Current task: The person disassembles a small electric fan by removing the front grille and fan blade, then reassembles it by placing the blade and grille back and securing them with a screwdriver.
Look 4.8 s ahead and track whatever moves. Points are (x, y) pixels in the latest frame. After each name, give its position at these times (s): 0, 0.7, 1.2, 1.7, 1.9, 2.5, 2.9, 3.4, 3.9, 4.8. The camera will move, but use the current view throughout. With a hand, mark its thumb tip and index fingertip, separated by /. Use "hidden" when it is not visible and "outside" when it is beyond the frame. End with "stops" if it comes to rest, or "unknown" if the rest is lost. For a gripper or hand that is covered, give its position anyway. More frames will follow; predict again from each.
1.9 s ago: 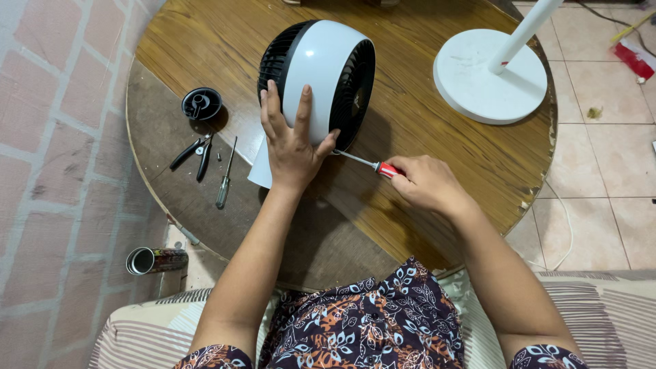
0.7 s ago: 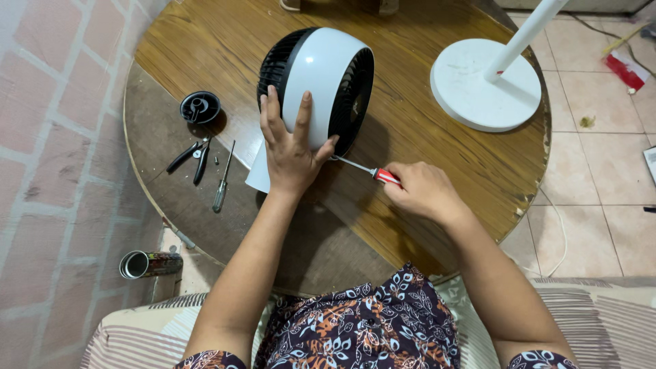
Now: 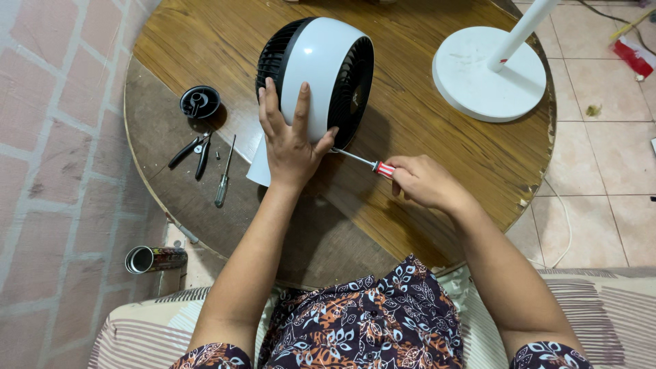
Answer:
white round fan body: (312, 88) (314, 86) (313, 86) (310, 83) (301, 79) (273, 80) (273, 78) (274, 80) (311, 85) (383, 120)
black round fan grille: (353, 94) (354, 93) (355, 92) (350, 89) (338, 80) (288, 62) (283, 61) (287, 63) (329, 72) (409, 104)
red flag-pattern screwdriver: (383, 169) (385, 166) (397, 167) (427, 155) (441, 155) (443, 155) (448, 166) stops
tiny metal screw: hidden hidden hidden hidden hidden hidden (351, 160) (352, 160) (394, 138) (339, 131)
left hand: (341, 130)/(308, 88) (340, 129)/(309, 86) (342, 131)/(309, 87) (337, 123)/(303, 80) (321, 112)/(279, 70) (252, 90)/(210, 62) (246, 92)/(204, 65) (251, 93)/(208, 64) (296, 105)/(252, 78) (335, 136)/(344, 136)
right hand: (397, 171)/(384, 171) (393, 175)/(384, 163) (401, 177)/(396, 160) (423, 164)/(428, 153) (436, 161)/(442, 153) (435, 163)/(449, 148) (366, 166)/(370, 153) (353, 162)/(356, 159) (393, 138)/(399, 134) (347, 140)/(349, 129)

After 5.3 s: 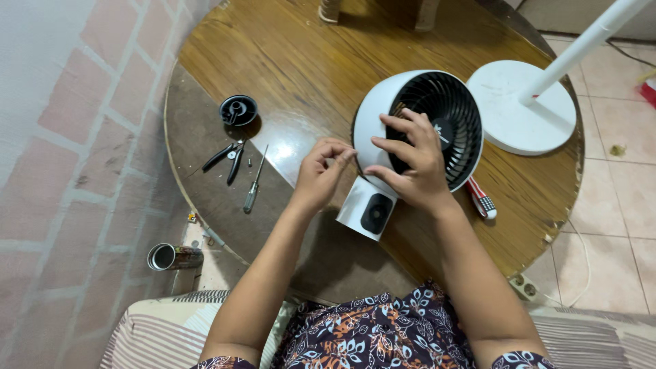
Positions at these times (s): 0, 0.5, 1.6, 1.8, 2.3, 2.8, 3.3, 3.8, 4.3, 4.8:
black round fan grille: (441, 130) (434, 132) (434, 130) (437, 131) (439, 131) (457, 135) (442, 130) (431, 132) (432, 134) (427, 129)
left hand: (349, 156)/(351, 158) (232, 161)/(231, 158) (257, 143)/(258, 139) (245, 144)/(249, 136) (336, 165)/(330, 150) (405, 196)/(360, 133) (392, 194)/(347, 138) (378, 196)/(342, 138) (375, 195)/(343, 134) (314, 167)/(307, 155)
right hand: (368, 172)/(376, 141) (368, 171)/(369, 143) (365, 171)/(368, 146) (367, 172)/(369, 147) (380, 167)/(385, 118) (418, 163)/(440, 133) (416, 159)/(419, 136) (387, 154)/(403, 140) (384, 163)/(405, 144) (374, 152)/(399, 138)

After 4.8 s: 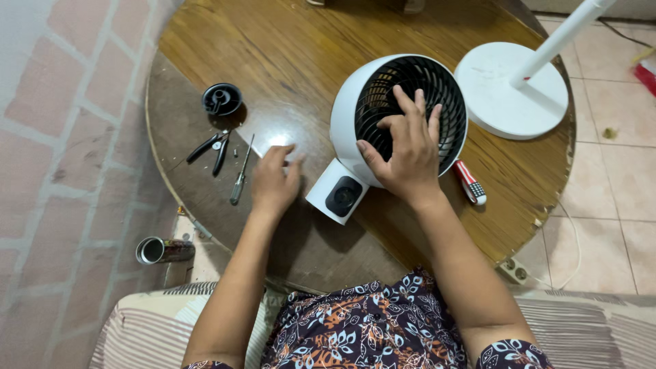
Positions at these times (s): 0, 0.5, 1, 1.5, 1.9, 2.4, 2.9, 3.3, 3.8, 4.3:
white round fan body: (395, 127) (391, 130) (395, 127) (399, 126) (399, 128) (400, 133) (402, 133) stops
black round fan grille: (412, 118) (407, 120) (412, 119) (416, 121) (415, 125) (422, 132) (426, 134) (429, 135) stops
thin clear-handled screwdriver: (242, 173) (241, 176) (329, 142) (420, 138) (445, 138) (422, 147) (442, 155) (446, 156) (447, 151) (453, 147)
left hand: (300, 158)/(293, 147) (245, 181)/(235, 179) (332, 150)/(326, 141) (387, 153)/(382, 136) (369, 138)/(357, 94) (373, 147)/(367, 105) (366, 155)/(373, 112) (369, 156)/(377, 113) (375, 155)/(378, 115) (384, 159)/(385, 120)
right hand: (359, 142)/(384, 127) (357, 144)/(379, 128) (374, 148)/(380, 118) (425, 127)/(397, 141) (444, 127)/(422, 136) (417, 150)/(405, 141) (400, 158)/(409, 154) (407, 161)/(400, 151) (393, 154)/(396, 156) (404, 156)/(404, 160)

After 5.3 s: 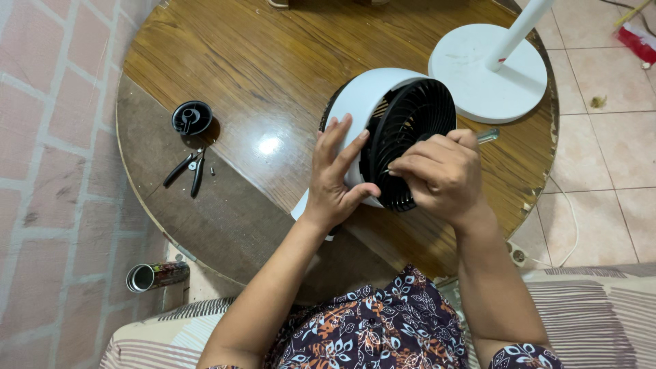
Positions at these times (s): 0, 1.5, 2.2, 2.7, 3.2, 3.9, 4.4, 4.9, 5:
white round fan body: (379, 139) (380, 132) (369, 128) (356, 124) (352, 122) (332, 122) (317, 123) stops
black round fan grille: (412, 141) (411, 135) (390, 113) (375, 107) (364, 101) (337, 100) (311, 101) stops
thin clear-handled screwdriver: (443, 152) (443, 176) (442, 163) (438, 156) (405, 169) (358, 184) (286, 197) (221, 200) (214, 199)
left hand: (381, 190)/(367, 134) (375, 172)/(364, 138) (342, 144)/(330, 122) (316, 126)/(307, 112) (307, 119)/(292, 105) (285, 140)/(271, 125) (281, 206)/(274, 186) (225, 205)/(220, 197) (215, 201)/(211, 195)
right hand: (401, 167)/(396, 171) (443, 140)/(455, 121) (438, 122)/(441, 99) (432, 124)/(434, 98) (408, 134)/(436, 98) (355, 157)/(352, 137) (283, 186)/(282, 169) (250, 205)/(248, 188) (251, 208)/(246, 193)

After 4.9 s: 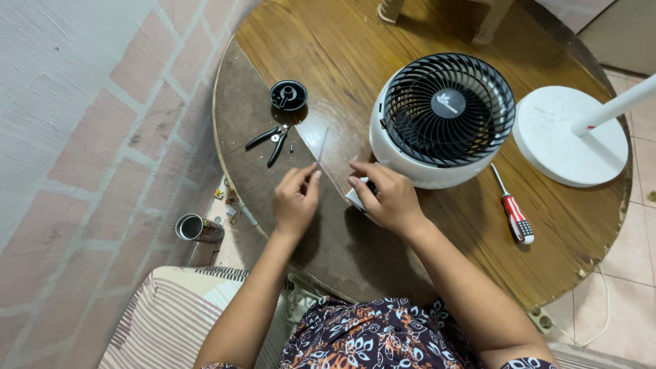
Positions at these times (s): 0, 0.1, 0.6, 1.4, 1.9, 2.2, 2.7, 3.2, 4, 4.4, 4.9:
white round fan body: (437, 127) (437, 127) (437, 127) (437, 127) (450, 122) (455, 123) (452, 126) (457, 129) (442, 122) stops
black round fan grille: (448, 106) (448, 106) (448, 106) (448, 106) (464, 104) (470, 106) (467, 107) (459, 104) (316, 97) (290, 93) (347, 57)
thin clear-handled screwdriver: (313, 169) (302, 167) (300, 162) (316, 167) stops
left hand: (317, 174)/(314, 166) (305, 169)/(301, 163) (306, 166)/(299, 160) (381, 147)/(362, 118) (422, 149)/(389, 109) (423, 155)/(395, 113) (424, 156)/(400, 114) (400, 165)/(398, 117) (305, 152)/(282, 123) (280, 143)/(262, 119) (330, 98)/(335, 111)
right hand: (352, 180)/(353, 165) (349, 183)/(348, 169) (344, 187)/(344, 175) (442, 156)/(464, 135) (471, 150)/(524, 132) (481, 155)/(523, 134) (500, 155)/(505, 156) (506, 147)/(508, 145) (383, 159)/(400, 129) (388, 158)/(395, 130) (397, 157)/(404, 134)

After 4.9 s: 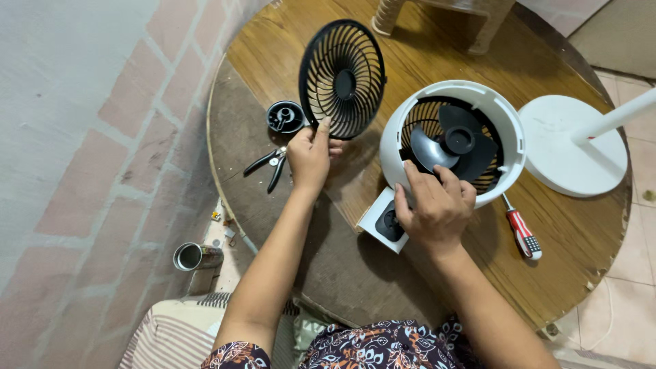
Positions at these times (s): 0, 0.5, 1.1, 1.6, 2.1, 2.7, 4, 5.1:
white round fan body: (451, 147) (453, 145) (457, 146) (459, 147) (459, 150) (462, 158) (445, 153) (442, 142)
black round fan grille: (343, 81) (350, 100) (345, 105) (348, 100) stops
left hand: (327, 121)/(332, 133) (334, 119)/(341, 130) (337, 130)/(339, 134) (358, 138)/(342, 127) (422, 157)/(389, 132) (433, 174)/(397, 139) (405, 202)/(378, 169) (407, 206)/(381, 156)
right hand: (400, 184)/(407, 162) (406, 184)/(413, 165) (408, 185)/(414, 165) (408, 187)/(416, 164) (424, 202)/(429, 174) (475, 181)/(500, 157) (498, 185)/(502, 167) (437, 194)/(502, 154)

